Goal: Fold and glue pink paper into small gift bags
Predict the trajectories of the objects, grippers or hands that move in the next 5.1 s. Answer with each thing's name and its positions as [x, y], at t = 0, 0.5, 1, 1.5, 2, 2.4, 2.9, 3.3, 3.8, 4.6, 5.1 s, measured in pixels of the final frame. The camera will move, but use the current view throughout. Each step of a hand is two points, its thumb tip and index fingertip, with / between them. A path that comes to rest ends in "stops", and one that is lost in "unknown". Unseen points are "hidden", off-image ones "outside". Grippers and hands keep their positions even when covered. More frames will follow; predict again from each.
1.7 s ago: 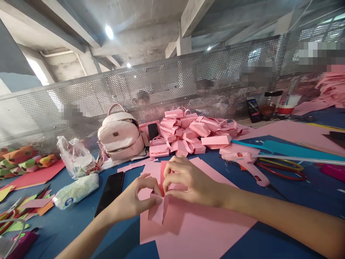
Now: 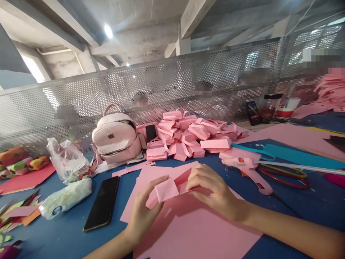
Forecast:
folded pink paper bag piece: [172, 189] [172, 193] [172, 193] [172, 193] [171, 193] [171, 194] [169, 194] [170, 194] [169, 194] [169, 196] [169, 197]
left hand: [163, 198]/[166, 179] [168, 202]/[169, 185] [169, 205]/[169, 185] [168, 203]/[169, 185] [167, 202]/[167, 184] [167, 203]/[166, 185] [161, 205]/[169, 207] [159, 204]/[167, 208] [158, 204]/[166, 208] [160, 207]/[168, 208] [162, 207]/[169, 207]
right hand: [188, 190]/[189, 194] [185, 196]/[186, 200] [184, 198]/[185, 201] [184, 198]/[185, 202] [183, 197]/[184, 202] [183, 199]/[182, 202] [181, 199]/[182, 203] [182, 200]/[181, 204] [182, 201]/[181, 204] [181, 202]/[181, 207] [181, 203]/[181, 207]

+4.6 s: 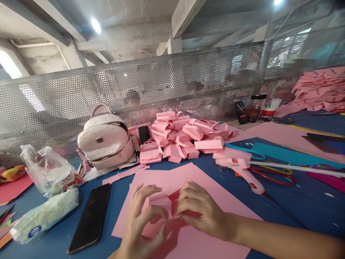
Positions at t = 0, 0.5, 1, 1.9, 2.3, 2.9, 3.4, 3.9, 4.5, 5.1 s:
folded pink paper bag piece: [165, 204] [165, 206] [164, 206] [169, 201] [168, 202] [168, 202] [168, 198] [168, 196] [170, 199] [169, 192]
left hand: [155, 218]/[164, 219] [157, 217]/[165, 218] [159, 217]/[167, 219] [156, 215]/[157, 196] [156, 212]/[158, 195] [156, 212]/[158, 196] [159, 208]/[158, 190] [153, 208]/[160, 199] [166, 235]/[171, 219] [143, 194]/[142, 176]
right hand: [178, 211]/[178, 216] [178, 213]/[179, 217] [178, 213]/[178, 217] [183, 204]/[182, 208] [182, 205]/[183, 209] [181, 205]/[183, 210] [182, 201]/[184, 203] [189, 192]/[186, 200] [188, 175]/[178, 167] [186, 179]/[180, 167]

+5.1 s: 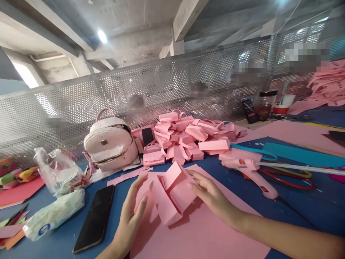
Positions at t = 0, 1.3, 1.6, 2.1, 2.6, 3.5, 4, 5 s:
folded pink paper bag piece: [171, 194] [162, 205] [163, 209] [168, 212] stops
left hand: [144, 196]/[143, 178] [168, 221]/[149, 176] [173, 236]/[155, 181] [166, 234]/[155, 182] [172, 248]/[175, 246] [181, 249]/[182, 244] [172, 246]/[177, 245] [173, 249]/[178, 246]
right hand: [188, 181]/[183, 169] [185, 211]/[176, 189] [190, 213]/[179, 210] [186, 228]/[182, 237] [191, 258]/[175, 254] [179, 229]/[167, 221] [179, 222]/[170, 222] [180, 219]/[173, 227]

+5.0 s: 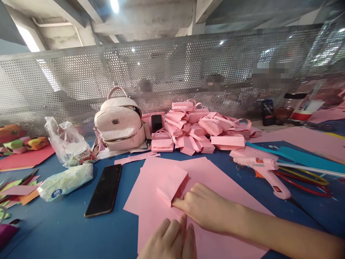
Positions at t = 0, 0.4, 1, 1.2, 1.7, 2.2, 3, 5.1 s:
folded pink paper bag piece: [178, 196] [179, 195] [179, 195] [180, 194] [178, 194] [177, 194] [175, 190] [198, 202]
left hand: [185, 229]/[189, 228] [185, 229]/[188, 227] [186, 226]/[187, 232] [185, 226]/[188, 230] [186, 226]/[187, 227] [186, 227]/[188, 226] [186, 228]/[188, 227] [175, 221]/[167, 233]
right hand: [190, 204]/[182, 210] [194, 205]/[182, 211] [198, 209]/[175, 210] [195, 209]/[179, 213] [185, 207]/[174, 209] [188, 207]/[180, 211] [179, 200]/[168, 200] [179, 189]/[172, 190]

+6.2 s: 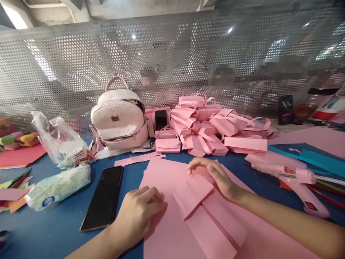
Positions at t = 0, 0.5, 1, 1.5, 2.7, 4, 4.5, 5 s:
folded pink paper bag piece: [209, 214] [209, 214] [209, 214] [208, 216] [210, 207] stops
left hand: [156, 199]/[169, 207] [157, 202]/[166, 210] [162, 206]/[168, 209] [159, 210]/[166, 214] [176, 205]/[173, 206] [173, 203]/[168, 202] [173, 201]/[169, 202] [169, 200]/[169, 201]
right hand: [207, 163]/[189, 170] [200, 156]/[191, 166] [196, 158]/[190, 168] [191, 171]/[183, 173] [190, 180]/[186, 177] stops

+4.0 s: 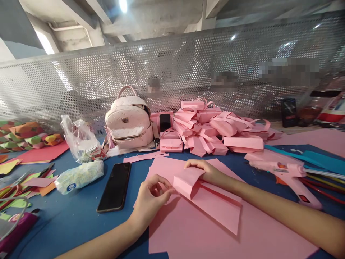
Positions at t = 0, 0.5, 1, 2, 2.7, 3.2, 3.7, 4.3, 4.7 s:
left hand: [174, 190]/[171, 190] [174, 188]/[171, 190] [171, 188]/[171, 189] [171, 189]/[173, 191] [170, 187]/[171, 191] [168, 178]/[165, 193] [181, 208]/[179, 211] [177, 210]/[181, 217] unknown

